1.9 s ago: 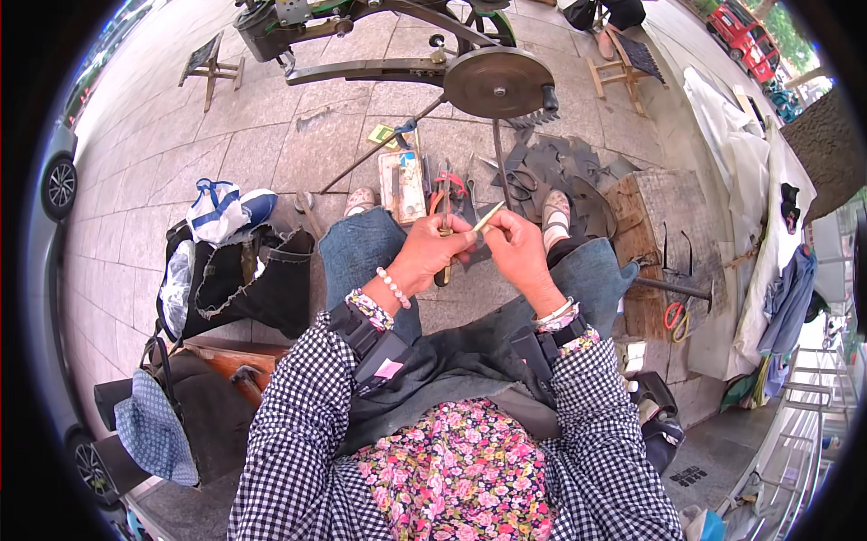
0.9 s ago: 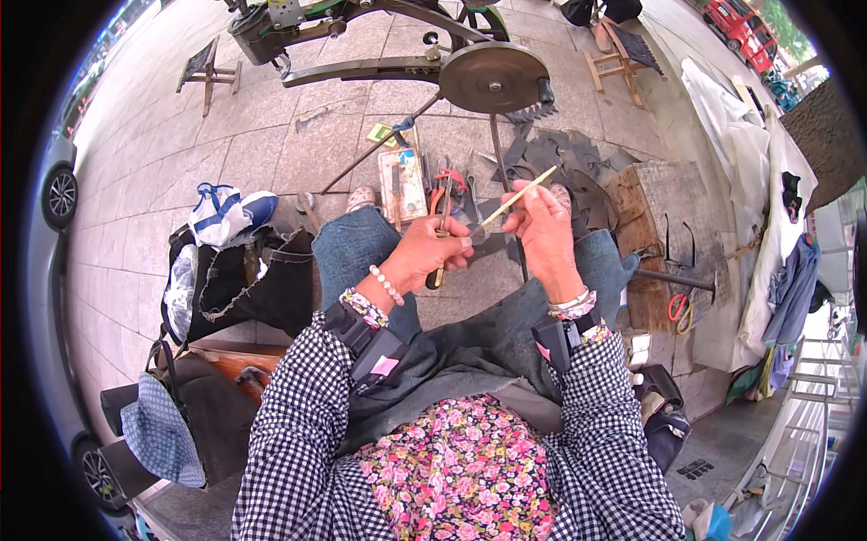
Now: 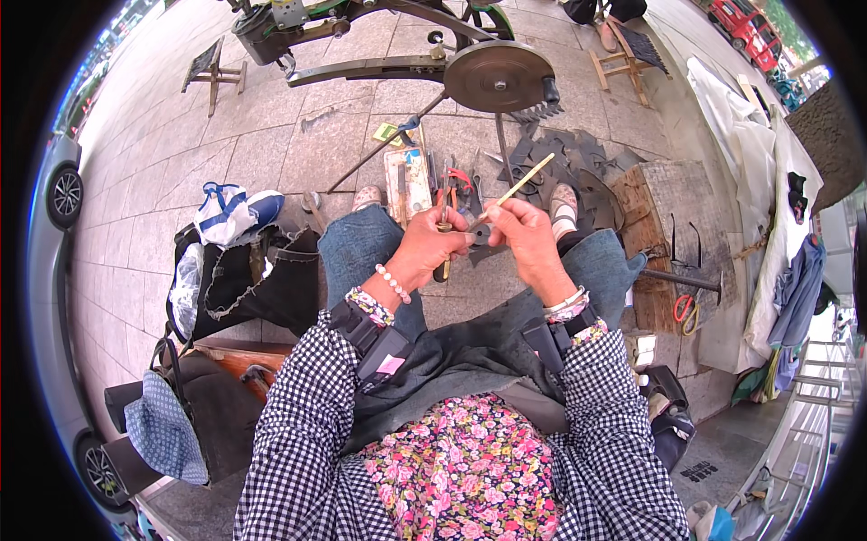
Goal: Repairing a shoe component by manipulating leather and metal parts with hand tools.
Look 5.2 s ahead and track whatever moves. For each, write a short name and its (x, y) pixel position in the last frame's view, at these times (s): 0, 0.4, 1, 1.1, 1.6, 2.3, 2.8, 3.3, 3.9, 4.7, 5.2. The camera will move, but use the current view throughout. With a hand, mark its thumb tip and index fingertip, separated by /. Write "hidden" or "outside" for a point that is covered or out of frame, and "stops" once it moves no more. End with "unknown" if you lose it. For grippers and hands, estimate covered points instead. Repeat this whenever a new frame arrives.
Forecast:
thin bamboo stick: (516, 187) (513, 192) (508, 192) (505, 194) (507, 202) (510, 213) (499, 199) (505, 190) (505, 199) (506, 220) (513, 215)
left hand: (474, 238)/(464, 228) (470, 233)/(466, 234) (465, 237)/(459, 233) (463, 237)/(457, 233) (462, 239)/(456, 236) (465, 247)/(458, 242) (459, 239)/(454, 235) (465, 233)/(461, 232) (463, 239)/(458, 235) (456, 250)/(453, 245) (463, 246)/(459, 242)
right hand: (491, 215)/(484, 214) (501, 208)/(492, 208) (495, 213)/(488, 212) (494, 213)/(488, 213) (494, 224)/(493, 223) (497, 228)/(497, 234) (490, 235)/(495, 235) (498, 219)/(490, 215) (491, 220)/(488, 222) (485, 234)/(490, 238) (496, 230)/(496, 233)

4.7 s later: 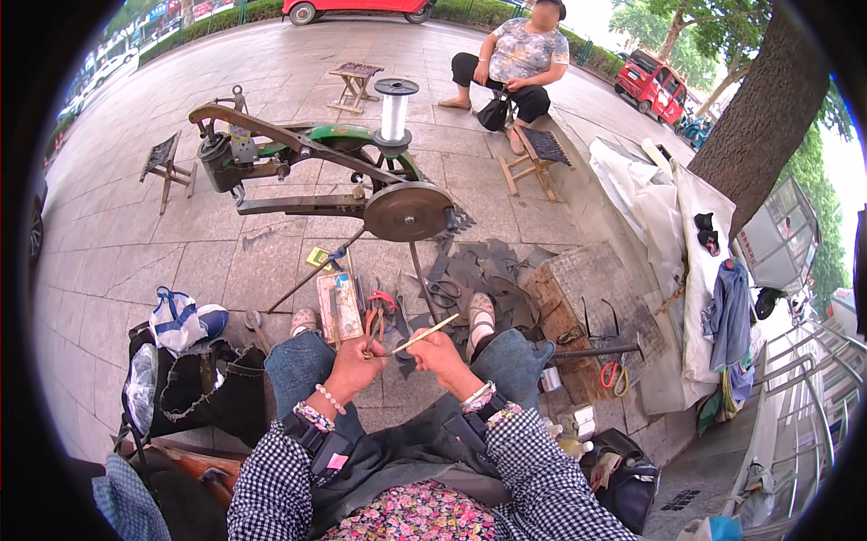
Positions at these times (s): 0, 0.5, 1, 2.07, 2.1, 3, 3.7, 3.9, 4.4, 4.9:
thin bamboo stick: (425, 333) (431, 328) (417, 306) (422, 311) (416, 313) (421, 331) (416, 319) (417, 315) stops
right hand: (409, 347)/(413, 350) (418, 342)/(419, 345) (409, 343)/(402, 338) (409, 331)/(403, 335) (407, 332)/(402, 335) (408, 344)/(408, 347) (405, 352)/(404, 348) (411, 350)/(405, 346) (399, 339)/(398, 341) (409, 328)/(408, 337)

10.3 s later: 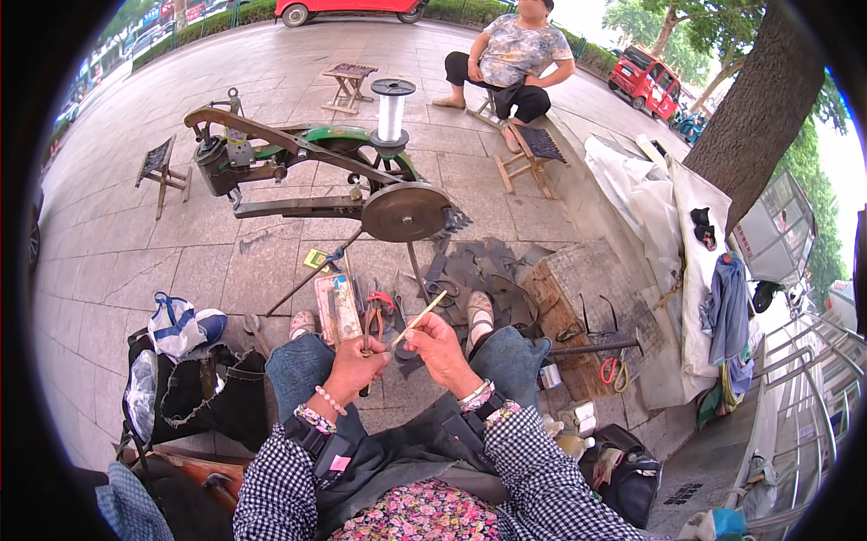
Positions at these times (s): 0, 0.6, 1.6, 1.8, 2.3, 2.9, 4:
thin bamboo stick: (420, 318) (416, 317) (415, 317) (415, 321) (422, 322) (411, 312) (437, 315)
right hand: (409, 331)/(413, 327) (407, 331)/(405, 334) (407, 334)/(404, 335) (408, 340)/(405, 341) (413, 338)/(410, 340) (408, 338)/(407, 337) (462, 295)/(451, 286)

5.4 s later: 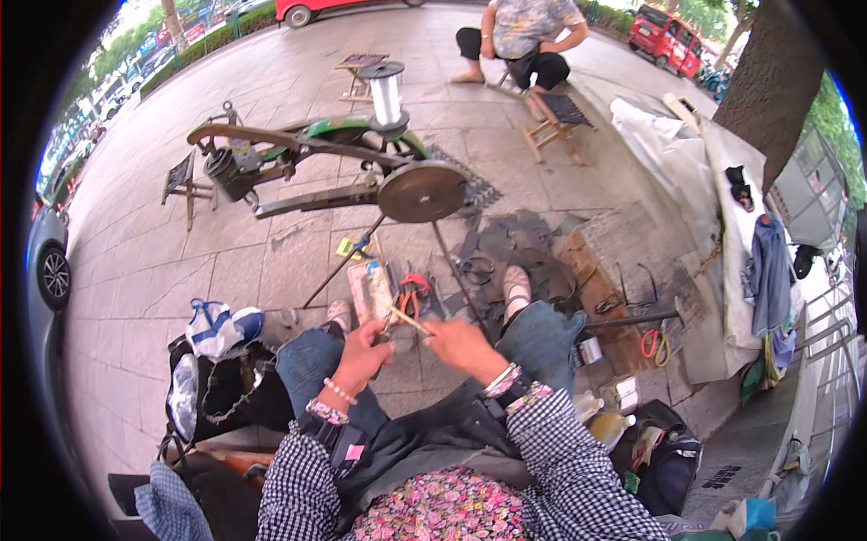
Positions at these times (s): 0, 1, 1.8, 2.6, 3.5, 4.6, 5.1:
thin bamboo stick: (412, 322) (411, 323) (413, 314) (404, 296) (411, 307) (410, 296) (417, 278)
small yellow and black utility knife: (382, 341) (385, 337) (383, 337) (387, 335) (392, 325) (409, 334) (386, 324)
left hand: (393, 347)/(389, 328) (393, 347)/(388, 325) (388, 337)/(385, 321) (397, 342)/(395, 333) (404, 332)/(402, 320) (416, 346)/(415, 329) (399, 330)/(403, 324)
right hand: (428, 343)/(428, 332) (431, 335)/(427, 323) (432, 335)/(433, 326) (434, 325)/(429, 312) (441, 332)/(437, 328) (438, 320)/(438, 319) (440, 312)/(437, 307)

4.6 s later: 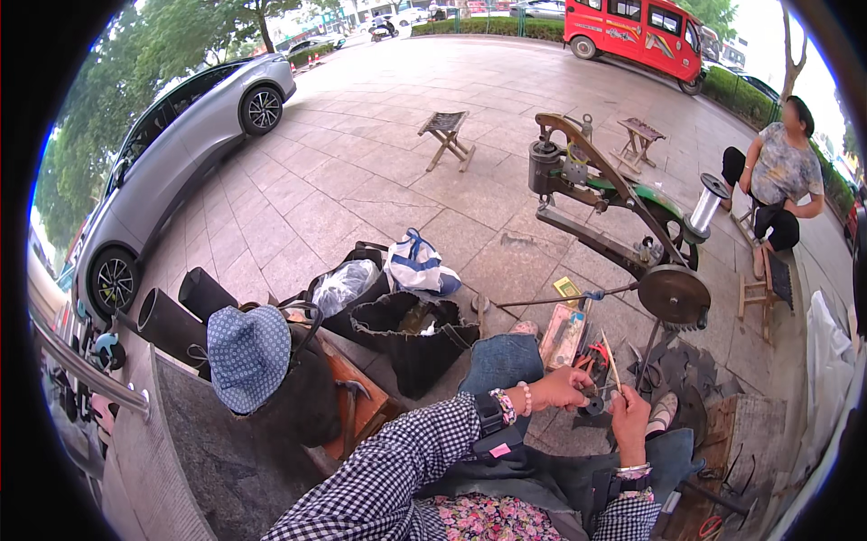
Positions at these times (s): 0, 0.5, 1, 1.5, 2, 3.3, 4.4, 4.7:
thin bamboo stick: (612, 362) (628, 353) (601, 370) (596, 371) (590, 380) (643, 350) (600, 357) (661, 338)
small yellow and black utility knife: (587, 390) (577, 370) (583, 375) (584, 378) (582, 384) (573, 381) (588, 405) (595, 428)
left hand: (586, 402)/(592, 389) (584, 381)/(587, 379) (589, 384)/(592, 375) (589, 388)/(592, 380) (589, 397)/(594, 387) (592, 380)/(588, 379) (585, 417)/(589, 413) (569, 403)/(569, 391)
right hand: (618, 395)/(617, 394) (625, 390)/(624, 385) (610, 401)/(609, 399) (601, 406)/(602, 404) (596, 412)/(594, 410) (648, 408)/(647, 399) (613, 409)/(604, 404) (642, 396)/(629, 393)

